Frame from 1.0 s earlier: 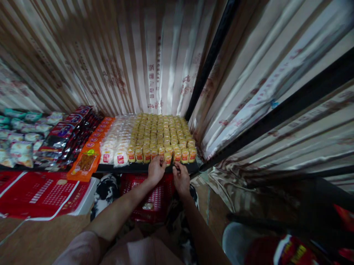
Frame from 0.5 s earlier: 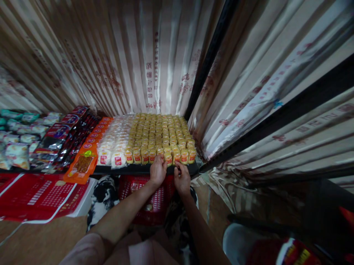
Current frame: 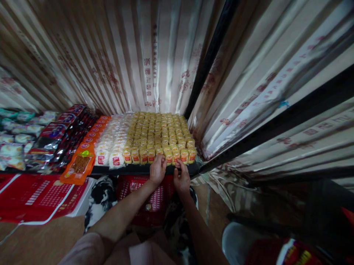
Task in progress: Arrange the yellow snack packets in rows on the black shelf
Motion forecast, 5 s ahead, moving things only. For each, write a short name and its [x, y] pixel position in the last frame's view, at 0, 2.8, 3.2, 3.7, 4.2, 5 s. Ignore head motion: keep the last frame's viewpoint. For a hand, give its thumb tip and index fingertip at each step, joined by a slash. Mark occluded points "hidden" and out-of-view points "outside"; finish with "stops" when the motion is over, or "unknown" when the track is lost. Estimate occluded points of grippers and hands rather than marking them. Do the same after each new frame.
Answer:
yellow snack packet: hidden [148, 190] [148, 185] [149, 184] [148, 185] [155, 162]
left hand: [165, 161]/[166, 160] [146, 190]/[149, 189] [145, 187]/[146, 186] [140, 195]/[141, 185] [136, 197]/[139, 184] [152, 170]/[154, 161]
right hand: [177, 168]/[177, 160] [151, 184]/[150, 192] [151, 189]/[149, 193] [152, 189]/[149, 188] [152, 197]/[150, 193] [156, 184]/[156, 174]

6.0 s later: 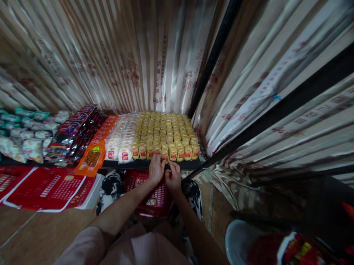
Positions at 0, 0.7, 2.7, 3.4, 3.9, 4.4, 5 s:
yellow snack packet: hidden hidden [148, 196] [149, 194] [147, 185] [150, 175] [156, 157]
right hand: [169, 171]/[168, 159] [172, 168]/[172, 156] [145, 189]/[146, 187] [150, 186]/[150, 188] [149, 184]/[148, 187] [152, 179]/[151, 176] [160, 170]/[159, 163]

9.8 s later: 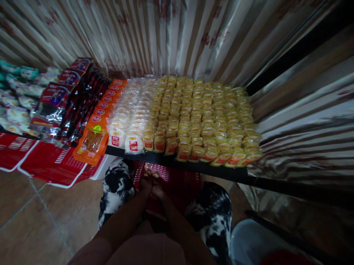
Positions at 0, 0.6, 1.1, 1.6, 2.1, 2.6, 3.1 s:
yellow snack packet: [152, 179] [155, 180] [154, 191] [159, 190] [168, 159] [171, 154] [171, 152]
left hand: [155, 177]/[153, 178] [155, 177]/[157, 180] [154, 184]/[158, 188] [159, 192]/[160, 180] [167, 161]/[165, 152] [169, 157]/[165, 152] [168, 157]/[166, 157]

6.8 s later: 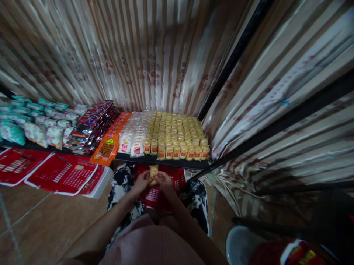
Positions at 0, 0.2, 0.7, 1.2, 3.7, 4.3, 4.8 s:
yellow snack packet: [154, 174] [153, 169] [152, 154] [155, 151] stops
yellow snack packet: hidden hidden hidden hidden hidden [152, 189] [154, 178]
left hand: [153, 178]/[154, 173] [152, 172]/[151, 167] [150, 157]/[148, 151] [152, 156]/[151, 152] unknown
right hand: [155, 176]/[155, 174] [155, 171]/[154, 167] [161, 164]/[159, 159] [163, 162]/[161, 157] unknown

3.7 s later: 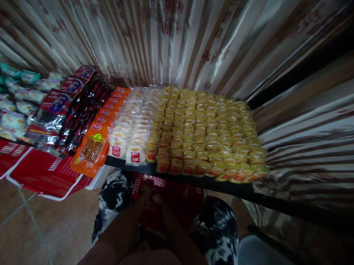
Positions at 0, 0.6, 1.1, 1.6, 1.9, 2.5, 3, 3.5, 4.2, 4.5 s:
yellow snack packet: hidden [156, 197] [159, 192] [164, 204] [162, 205] [158, 215] [157, 209] [150, 192] [148, 161] [149, 159]

